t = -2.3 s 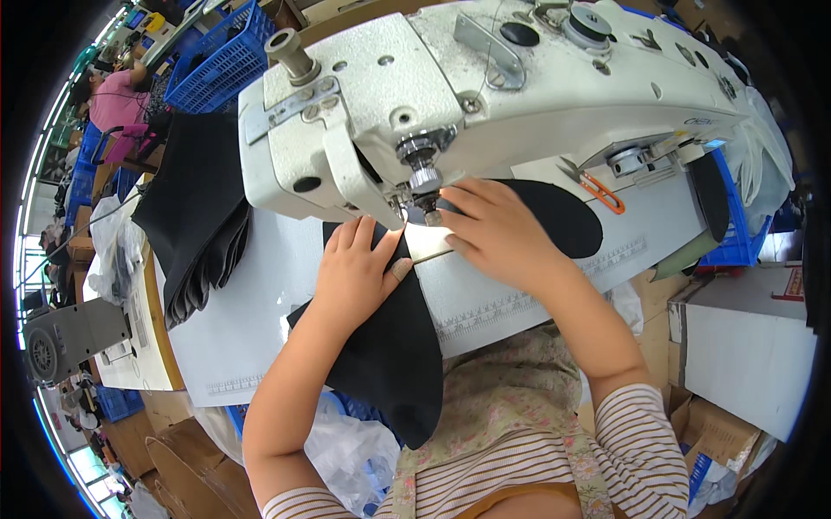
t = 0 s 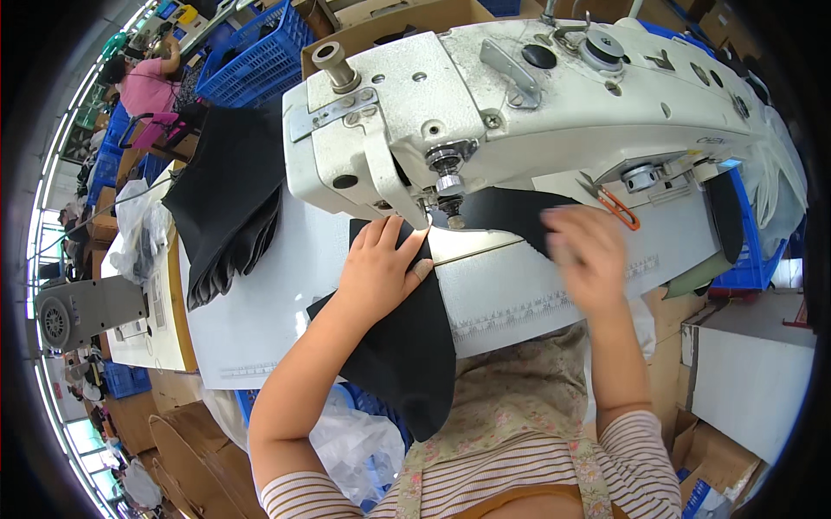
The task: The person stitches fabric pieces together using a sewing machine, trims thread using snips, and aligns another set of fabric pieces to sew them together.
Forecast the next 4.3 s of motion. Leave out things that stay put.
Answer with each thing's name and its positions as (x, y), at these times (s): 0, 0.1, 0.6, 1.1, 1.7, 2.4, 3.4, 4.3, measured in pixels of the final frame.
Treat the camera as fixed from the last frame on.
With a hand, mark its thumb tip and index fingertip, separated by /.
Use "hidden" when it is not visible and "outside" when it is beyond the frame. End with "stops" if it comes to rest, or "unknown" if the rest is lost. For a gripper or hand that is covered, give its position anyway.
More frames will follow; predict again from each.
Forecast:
large black fabric panel: (396, 335) (395, 336) (395, 327) (388, 308) (378, 302) (368, 286) (362, 259) (360, 261)
narrow curved black fabric piece: (526, 214) (545, 218) (530, 234) (495, 285) (474, 292) (466, 284) (462, 259) (463, 264)
left hand: (427, 264)/(421, 228) (428, 267)/(418, 227) (438, 271)/(411, 223) (439, 276)/(415, 227) (431, 289)/(422, 239) (424, 286)/(419, 236) (418, 264)/(413, 223) (425, 276)/(413, 224)
right hand: (562, 240)/(560, 217) (482, 232)/(471, 215) (471, 231)/(459, 216) (461, 246)/(450, 224) (454, 266)/(446, 237) (454, 264)/(443, 236) (453, 238)/(439, 224) (441, 257)/(441, 230)

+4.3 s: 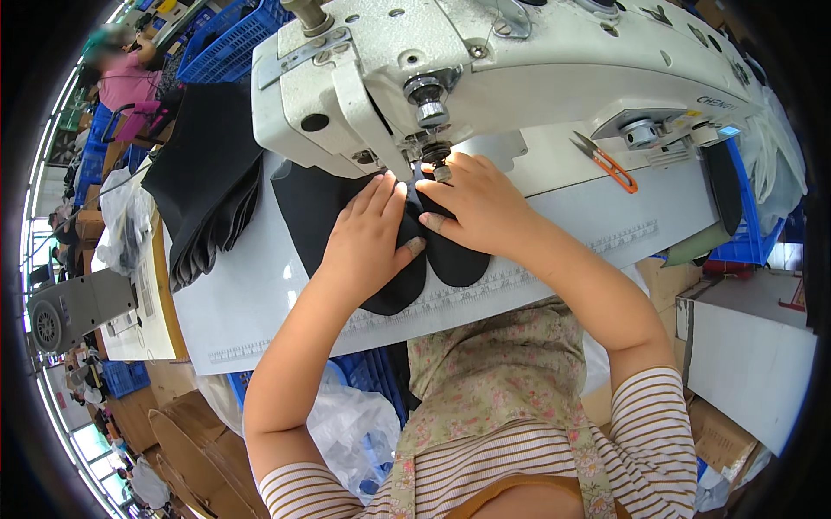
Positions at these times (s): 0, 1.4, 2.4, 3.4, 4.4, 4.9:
large black fabric panel: (345, 227) (341, 231) (340, 226) (336, 217) (333, 203) (333, 196)
narrow curved black fabric piece: (454, 227) (456, 231) (454, 228) (453, 220) (448, 203) (446, 192)
right hand: (430, 220)/(430, 191) (437, 228)/(436, 196) (435, 226)/(433, 193) (443, 212)/(430, 187) (443, 213)/(432, 184) (442, 202)/(432, 175)

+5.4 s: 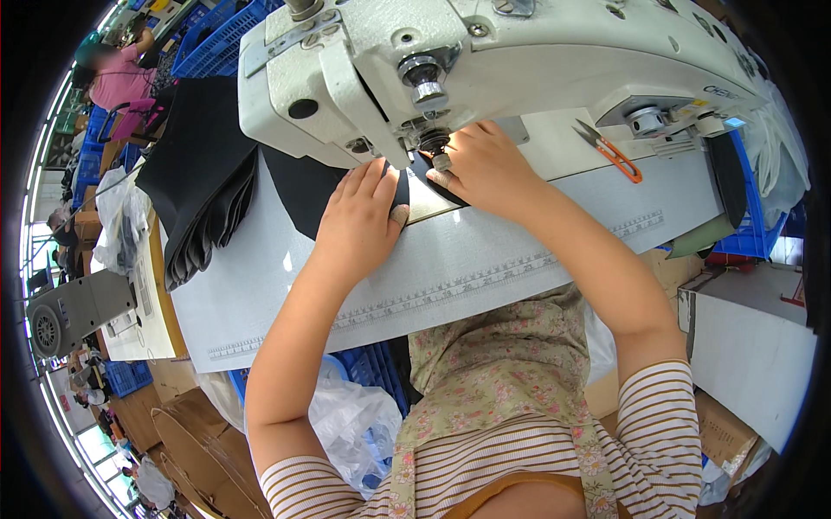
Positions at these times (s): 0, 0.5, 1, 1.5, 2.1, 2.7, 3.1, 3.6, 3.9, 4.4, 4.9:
narrow curved black fabric piece: (444, 176) (444, 181) (452, 178) (451, 177) (441, 176) (446, 156) (451, 152) (454, 151) (455, 150) (458, 149) (453, 155)
left hand: (399, 208)/(392, 168) (380, 241)/(389, 185) (352, 237)/(370, 213) (379, 240)/(400, 232) (385, 225)/(402, 214) (388, 206)/(400, 191) (389, 204)/(394, 193) (389, 199)/(391, 194) (389, 200)/(393, 189) (378, 196)/(380, 186) (398, 208)/(398, 199)
right hand: (438, 178)/(433, 158) (458, 207)/(445, 170) (472, 186)/(447, 172) (473, 191)/(455, 185) (460, 189)/(450, 182) (450, 179)/(448, 174) (443, 174)/(448, 170) (433, 183)/(433, 181) (429, 182)/(429, 178) (455, 155)/(454, 153) (456, 179)/(454, 172)

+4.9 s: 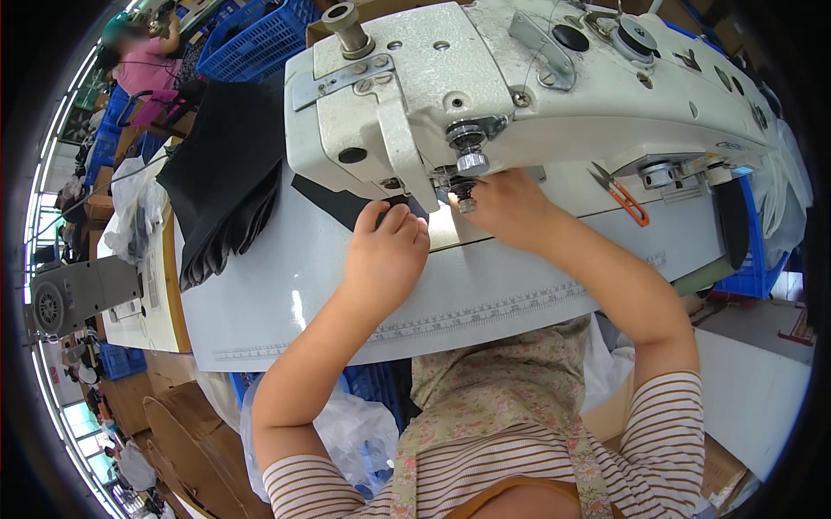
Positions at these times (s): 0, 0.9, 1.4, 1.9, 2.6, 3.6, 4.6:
large black fabric panel: (348, 205) (358, 206) (358, 203) (360, 197) (359, 202) (358, 200) (377, 210)
narrow curved black fabric piece: (473, 188) hidden hidden (471, 191) (493, 179) (495, 178) (478, 193)
left hand: (416, 236)/(417, 227) (417, 233)/(414, 229) (411, 226)/(411, 219) (398, 229)/(403, 215) (413, 240)/(414, 226) (420, 223)/(418, 224) (376, 230)/(375, 186)
right hand: (474, 212)/(472, 205) (461, 220)/(450, 211) (452, 219)/(454, 215) (480, 198)/(481, 190) (471, 219)/(458, 206) (459, 223)/(454, 209) (509, 206)/(487, 183)

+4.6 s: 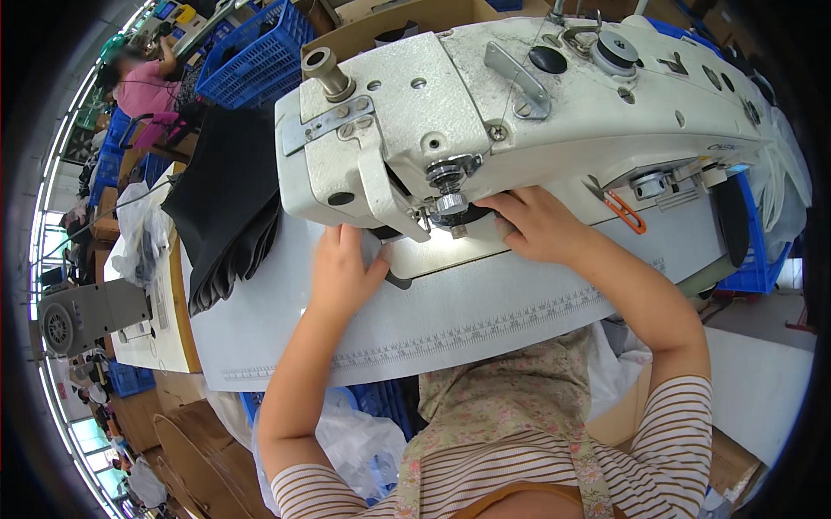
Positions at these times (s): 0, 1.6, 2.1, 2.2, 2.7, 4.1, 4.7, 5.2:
large black fabric panel: (377, 232) (318, 251) (322, 249) (324, 249) (332, 250) (340, 248) (340, 248) (349, 249)
narrow curved black fabric piece: (474, 211) (474, 203) (461, 210) (462, 211) (468, 204) (493, 190) (495, 192) (510, 194)
left hand: (377, 251)/(374, 209) (392, 274)/(396, 253) (400, 271)/(407, 250) (402, 272)/(409, 251) (408, 273)/(415, 249) (416, 250)/(414, 249) (408, 266)/(405, 255) (411, 273)/(410, 265)
right hand: (505, 222)/(482, 201) (482, 242)/(476, 232) (479, 236)/(472, 226) (478, 236)/(468, 227) (474, 235)/(471, 228) (449, 237)/(454, 232) (478, 246)/(475, 237) (473, 243)/(476, 236)

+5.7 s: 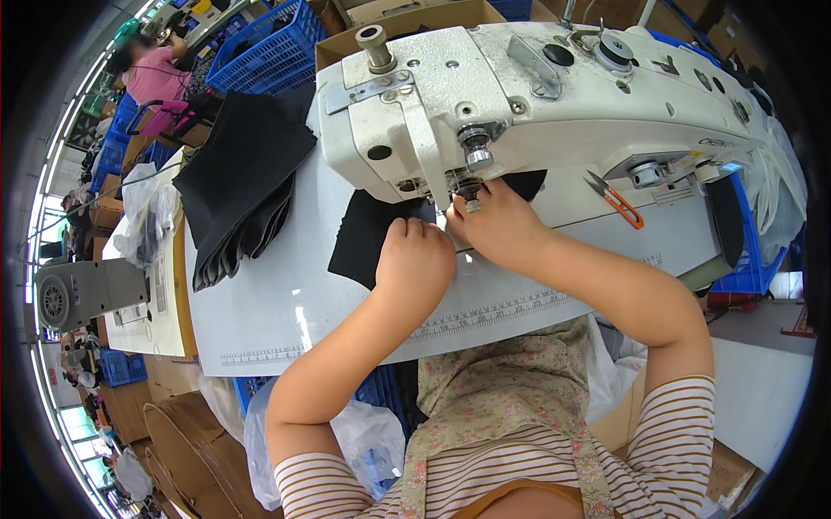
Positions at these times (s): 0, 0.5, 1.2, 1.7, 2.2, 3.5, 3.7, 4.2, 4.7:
large black fabric panel: (371, 234) (375, 234) (373, 230) (377, 232) (380, 229) (344, 229) (326, 221) (365, 221) (392, 218)
narrow curved black fabric piece: (514, 186) (507, 183) (519, 189) (516, 187) (511, 188) (498, 177) (500, 161) (499, 167) (493, 181)
left hand: (431, 251)/(427, 245) (430, 249)/(427, 233) (430, 248)/(428, 233) (434, 251)/(434, 238) (438, 238)/(434, 235) (407, 231)/(411, 209) (387, 226)/(402, 199) (420, 250)/(434, 224) unknown
right hand: (466, 226)/(470, 216) (482, 220)/(484, 212) (476, 234)/(482, 230) (473, 232)/(480, 225) (464, 234)/(463, 221) (478, 209)/(477, 208) (475, 199)/(476, 201) (471, 205)/(468, 200) (474, 253)/(460, 248)

